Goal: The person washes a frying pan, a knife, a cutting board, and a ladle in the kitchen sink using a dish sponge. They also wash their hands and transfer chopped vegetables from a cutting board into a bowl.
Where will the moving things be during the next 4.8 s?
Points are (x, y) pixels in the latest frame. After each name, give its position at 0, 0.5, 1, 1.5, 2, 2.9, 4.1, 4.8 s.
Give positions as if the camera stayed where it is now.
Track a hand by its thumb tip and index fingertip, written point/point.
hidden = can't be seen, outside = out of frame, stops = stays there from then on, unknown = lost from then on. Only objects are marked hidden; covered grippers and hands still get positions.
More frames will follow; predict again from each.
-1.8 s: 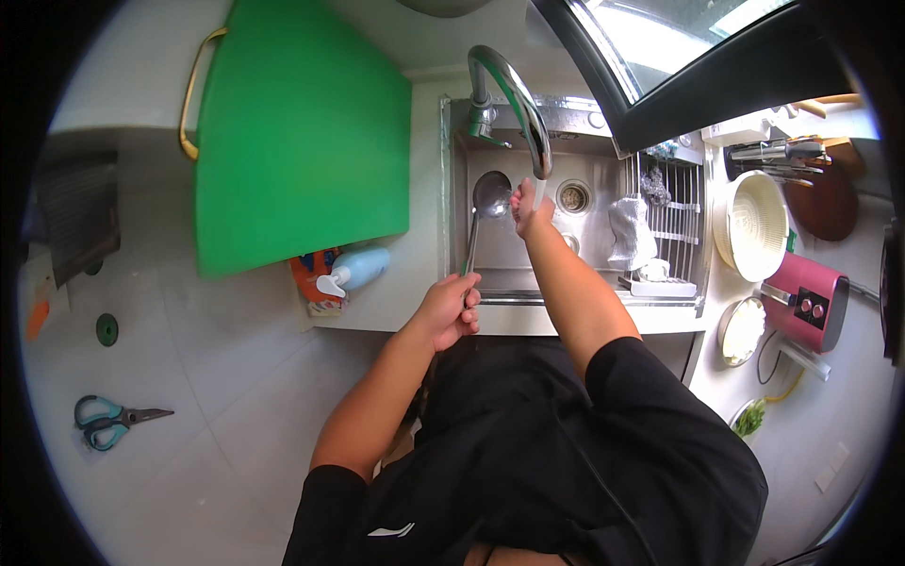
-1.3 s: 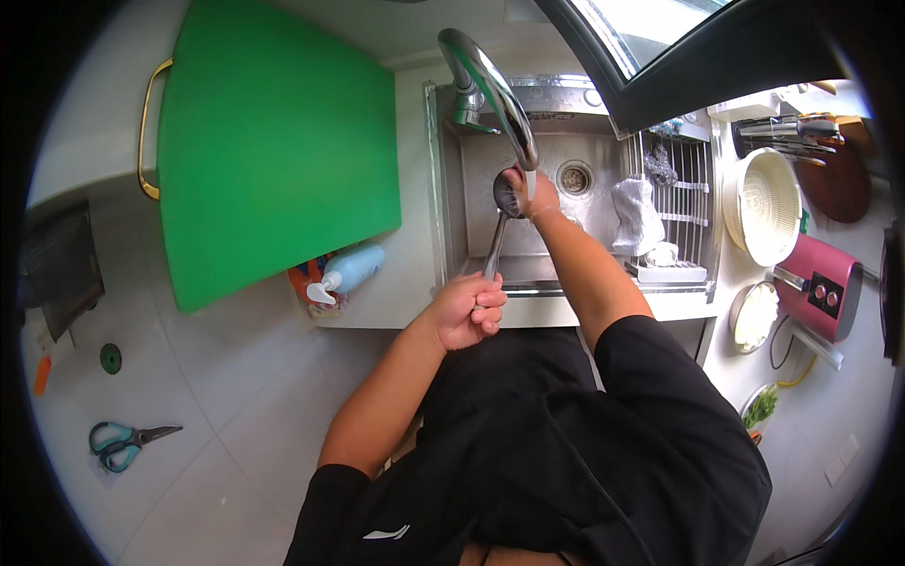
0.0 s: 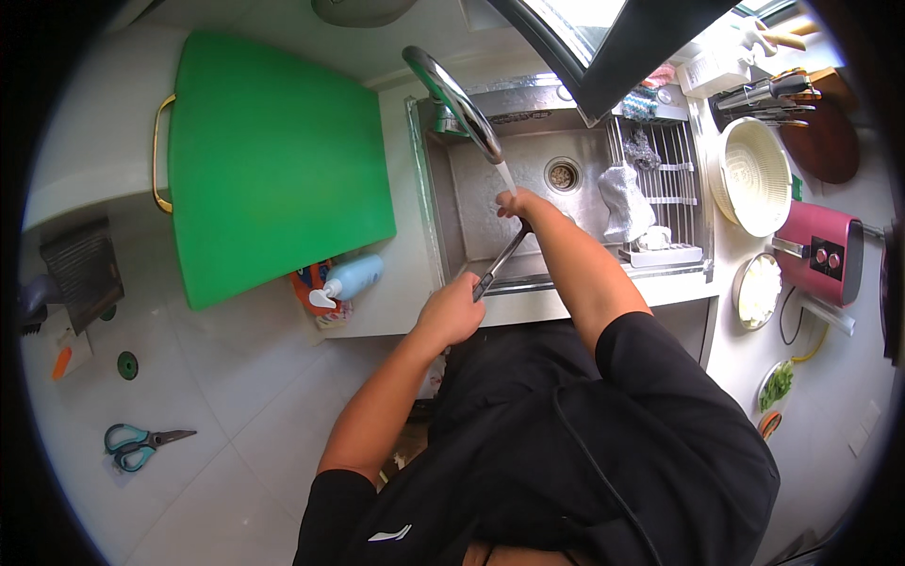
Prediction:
metal ladle with black handle: (515, 243) (532, 219) (549, 208) (537, 227) (535, 231) (531, 183) (569, 213) (612, 265)
left hand: (479, 304)/(474, 286) (526, 245)/(521, 249) (549, 165)/(546, 166) (532, 185)/(525, 179) (531, 186)/(501, 168) (526, 168)/(526, 163) (529, 204)/(523, 200) (529, 241)/(524, 226)
right hand: (491, 200)/(492, 206) (523, 208)/(518, 206) (558, 226)/(552, 214) (555, 249)/(549, 220) (549, 248)/(546, 246) (505, 142)/(502, 128) (608, 249)/(595, 226) (631, 326)/(631, 318)

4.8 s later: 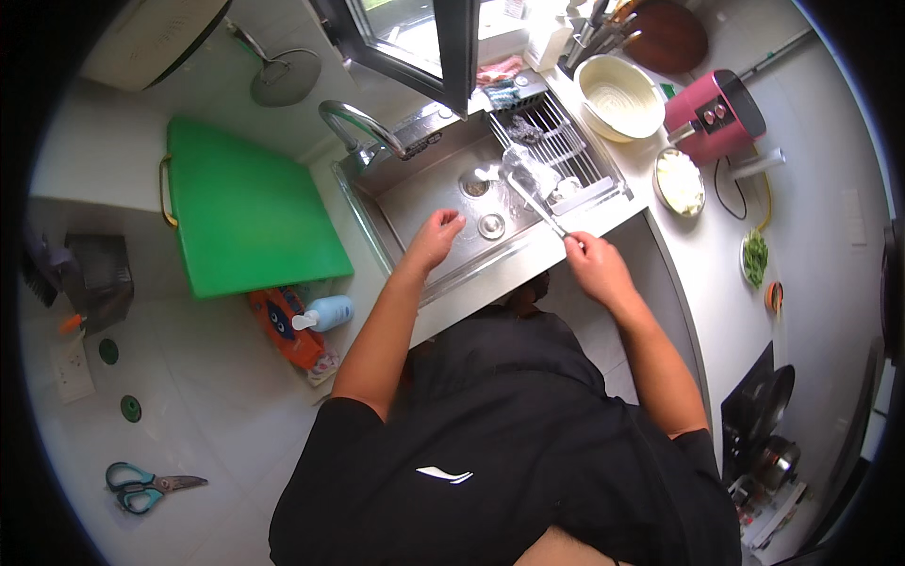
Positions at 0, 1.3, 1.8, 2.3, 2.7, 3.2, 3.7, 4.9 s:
metal ladle with black handle: (529, 200) (681, 282) (771, 428) (753, 429) (749, 429) (749, 429) (749, 429) (773, 445)
left hand: (463, 222)/(458, 218) (467, 170)/(489, 161) (676, 309)/(676, 285) (726, 358)/(729, 343) (759, 388)/(756, 378) (748, 422)/(746, 411) (748, 431)/(744, 418) (745, 428)/(745, 427)
right hand: (569, 240)/(571, 242) (672, 342)/(662, 326) (747, 446)/(744, 446) (735, 440)/(732, 440) (728, 443)/(718, 440) (726, 434)/(727, 436) (724, 437)/(731, 429) (758, 463)/(749, 463)

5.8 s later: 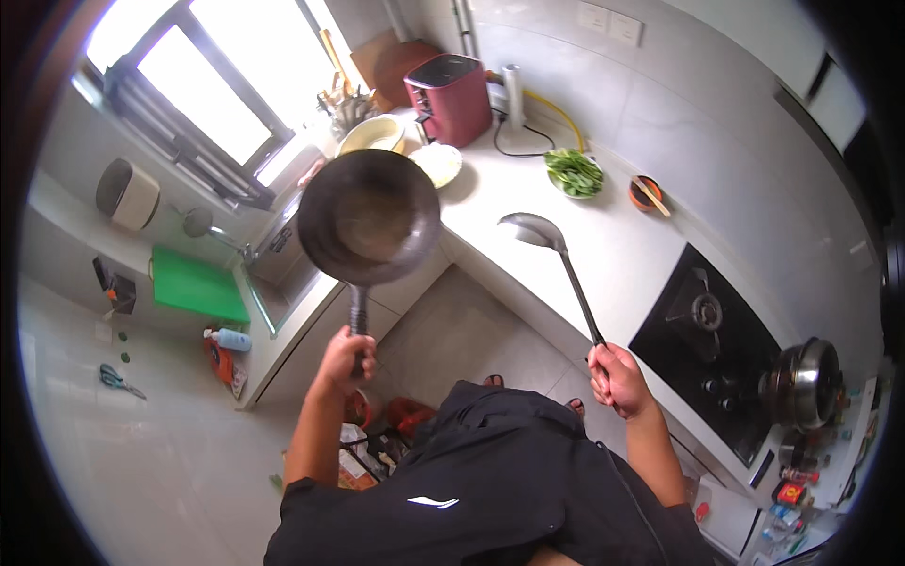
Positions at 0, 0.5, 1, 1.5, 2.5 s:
metal ladle with black handle: (575, 283) (548, 271) (612, 294) (721, 357) (686, 355)
black wok: (368, 218) (250, 192) (366, 163) (695, 291) (716, 303)
left hand: (368, 341)/(364, 334) (272, 294)/(261, 291) (357, 294)/(353, 284) (631, 342)/(622, 345) (576, 329)/(577, 341)
right hand: (599, 349)/(595, 367) (569, 344)/(562, 365) (615, 370)/(602, 387) (694, 421)/(683, 418) (694, 388)/(692, 386)

